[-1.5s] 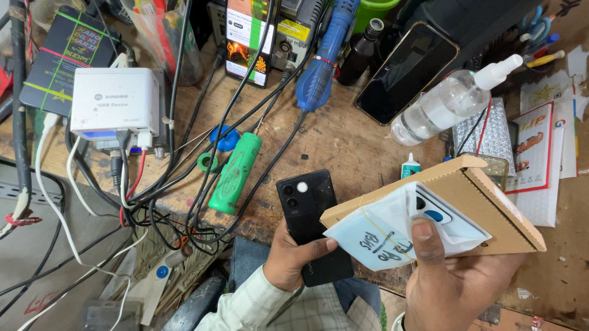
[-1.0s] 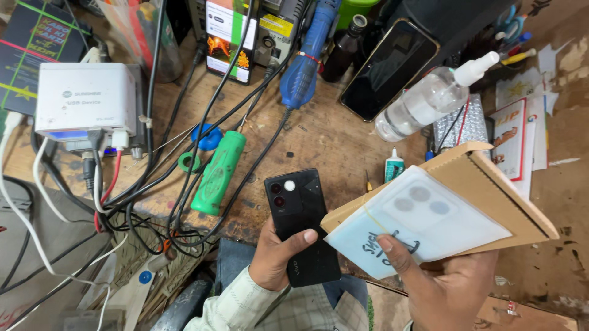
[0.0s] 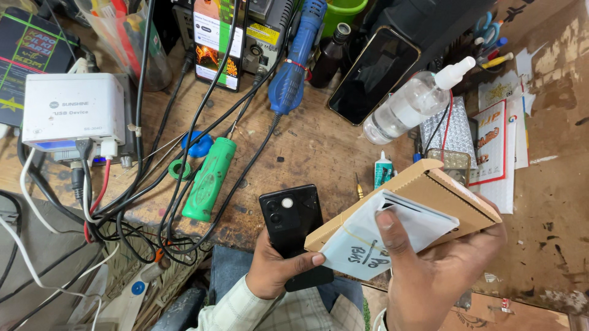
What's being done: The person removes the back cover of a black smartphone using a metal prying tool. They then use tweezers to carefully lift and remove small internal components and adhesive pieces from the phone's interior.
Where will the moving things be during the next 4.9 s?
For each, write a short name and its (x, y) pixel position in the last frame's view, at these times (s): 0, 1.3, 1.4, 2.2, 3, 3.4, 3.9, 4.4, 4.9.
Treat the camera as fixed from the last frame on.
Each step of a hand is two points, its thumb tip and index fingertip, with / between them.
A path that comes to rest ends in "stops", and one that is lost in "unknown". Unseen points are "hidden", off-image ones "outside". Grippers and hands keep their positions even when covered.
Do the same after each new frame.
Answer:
black Vivo smartphone: (295, 235) (285, 230) (284, 230) (280, 232) (280, 227) (284, 226) (283, 229) stops
cardboard box with plastic packet: (400, 221) (539, 131) (513, 129) (464, 134) (464, 140) stops
broken black back cover piece with camera lenses: (291, 210) (275, 197) (275, 197) (272, 200) (270, 196) (275, 193) (273, 198) stops
left hand: (319, 258)/(311, 225) (271, 218)/(295, 200) (269, 219)/(295, 201) (236, 211)/(289, 197) (238, 207)/(291, 196) (244, 205)/(295, 196) (241, 210)/(293, 197) (239, 214)/(293, 201) (239, 212)/(294, 204)
right hand: (386, 210)/(468, 195) (516, 151)/(586, 127) (502, 145)/(556, 123) (466, 174)/(491, 159) (338, 262)/(345, 253) (328, 263)/(339, 252) (369, 251)/(380, 236) (375, 238)/(381, 228) (360, 244)/(373, 232)

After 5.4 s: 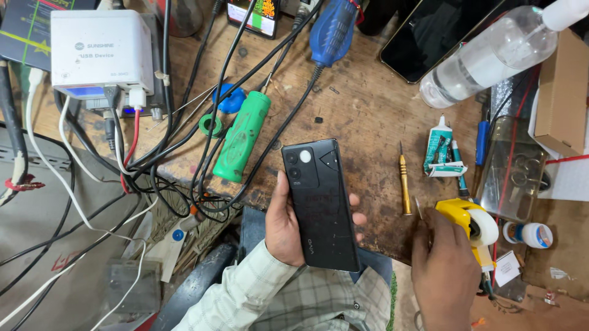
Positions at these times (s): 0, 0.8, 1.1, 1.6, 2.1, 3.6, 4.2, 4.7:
black Vivo smartphone: (321, 204) (330, 210) (324, 200) (323, 199) (327, 201) (327, 206) (321, 216) (318, 221)
metal tweezers: (421, 213) (446, 255) (439, 249) (405, 255) (392, 264) (430, 255) (389, 287) (379, 287)
broken black back cover piece with camera lenses: (313, 167) (326, 175) (313, 165) (315, 163) (320, 168) (312, 168) (291, 216) (289, 224)
left hand: (276, 175)/(337, 174) (285, 179)/(347, 175) (276, 177)/(336, 165) (279, 170)/(337, 161) (281, 175)/(341, 164) (288, 187)/(321, 155) (313, 265)/(288, 170) (317, 281)/(283, 182)
right hand: (422, 227)/(432, 211) (433, 205)/(426, 184) (431, 217)/(411, 192) (386, 241)/(391, 230) (373, 252)/(378, 240) (404, 248)/(405, 241) (378, 269)/(381, 254) (369, 274)/(383, 259)

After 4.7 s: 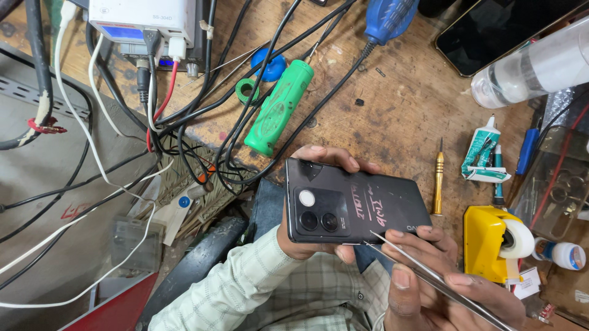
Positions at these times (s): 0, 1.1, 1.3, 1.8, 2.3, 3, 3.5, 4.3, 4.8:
black Vivo smartphone: (357, 204) (367, 209) (358, 206) (353, 212) (345, 243) (336, 251) (335, 263) (312, 244) (317, 245)
metal tweezers: (440, 283) (374, 282) (363, 279) (376, 279) (419, 277) (486, 279) (494, 282) (572, 236) (419, 177)
broken black back cover piece with camera lenses: (324, 202) (340, 203) (335, 201) (340, 207) (345, 240) (387, 255) (398, 242) (489, 160) (379, 136)
left hand: (348, 266)/(323, 158) (332, 251)/(341, 163) (325, 244)/(340, 163) (323, 247)/(344, 168) (310, 283)/(360, 194) (324, 281)/(370, 199) (303, 263)/(378, 197) (273, 224)/(361, 192) (276, 215)/(369, 192)
right hand: (399, 268)/(412, 255) (359, 269)/(371, 257) (348, 265)/(379, 284) (363, 273)/(384, 277) (340, 288)/(403, 254) (385, 290)/(445, 257) (401, 273)/(467, 249) (500, 203)/(538, 201) (379, 153)/(416, 156)

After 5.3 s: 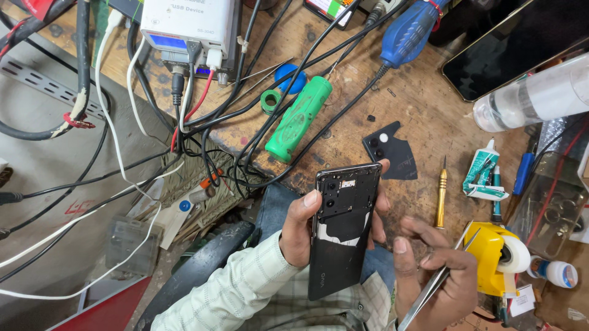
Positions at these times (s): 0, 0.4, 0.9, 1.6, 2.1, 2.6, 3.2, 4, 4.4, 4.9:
black Vivo smartphone: (341, 230) (344, 230) (338, 221) (351, 236) (356, 248) (362, 251) (341, 202) (352, 193) (359, 196) (355, 200)
metal tweezers: (434, 283) (432, 280) (412, 208) (435, 230) (439, 233) (439, 237) (436, 240) (454, 267) (436, 250) (418, 203)
left hand: (315, 193)/(379, 166) (316, 189)/(379, 174) (303, 168)/(367, 176) (310, 170)/(386, 178) (320, 176)/(392, 203) (323, 180)/(395, 203) (307, 174)/(355, 169) (318, 163)/(378, 169) (326, 171)/(379, 175) (324, 184)/(374, 186)
right hand: (400, 241)/(429, 254) (416, 246)/(428, 239) (399, 217)/(412, 200) (417, 225)/(438, 213) (433, 236)/(446, 221) (422, 229)/(444, 217) (427, 233)/(444, 216) (433, 253)/(443, 242) (407, 247)/(417, 239) (413, 221)/(442, 207)

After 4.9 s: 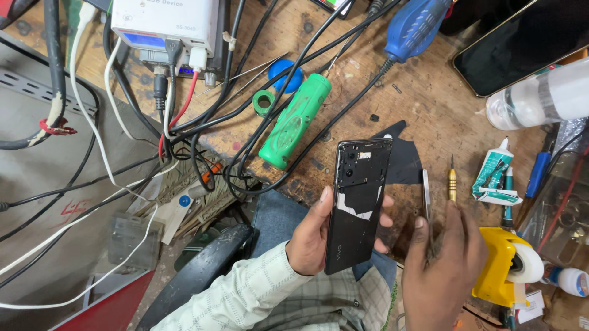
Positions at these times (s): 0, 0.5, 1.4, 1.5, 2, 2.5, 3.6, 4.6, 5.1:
black Vivo smartphone: (357, 204) (362, 210) (337, 221) (337, 220) (337, 235) (354, 253) (337, 227) (334, 223) (355, 250)
metal tweezers: (427, 207) (429, 215) (429, 215) (429, 215) (429, 215) (429, 215) (429, 215) outside outside
gold precision screwdriver: (453, 187) (471, 194) stops
left hand: (323, 187)/(378, 189) (318, 201)/(376, 195) (299, 196)/(361, 188) (296, 188)/(368, 190) (288, 188)/(369, 199) (311, 223)/(384, 229) (295, 177)/(370, 185) (282, 175)/(367, 176) (298, 204)/(390, 206)
right hand: (421, 226)/(453, 211) (324, 267)/(356, 232) (365, 273)/(391, 265) (383, 271)/(406, 264) (374, 287)/(383, 283) (410, 270)/(424, 252) (439, 220)/(454, 214) (424, 329)/(425, 317) (424, 314)/(443, 302)

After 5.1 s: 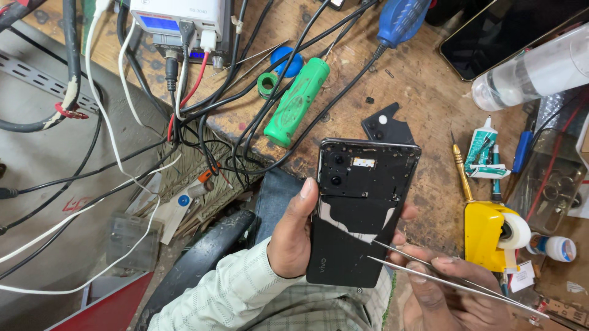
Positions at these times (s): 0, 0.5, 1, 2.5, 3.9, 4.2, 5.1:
black Vivo smartphone: (359, 213) (372, 226) (365, 218) (371, 237) (383, 201) (377, 212) (334, 211)
metal tweezers: (460, 283) (444, 266) (423, 252) (435, 300) (442, 171) stops
left hand: (306, 172)/(389, 174) (328, 187)/(402, 193) (327, 174)/(395, 183) (371, 247)/(356, 183) (348, 194)/(398, 177) (354, 218)/(392, 176) (303, 230)/(351, 167)
right hand: (422, 277)/(439, 264) (420, 274)/(427, 255) (407, 258)/(408, 245) (400, 281)/(414, 280) (357, 265)/(398, 217) (350, 272)/(386, 225) (324, 281)/(353, 233)

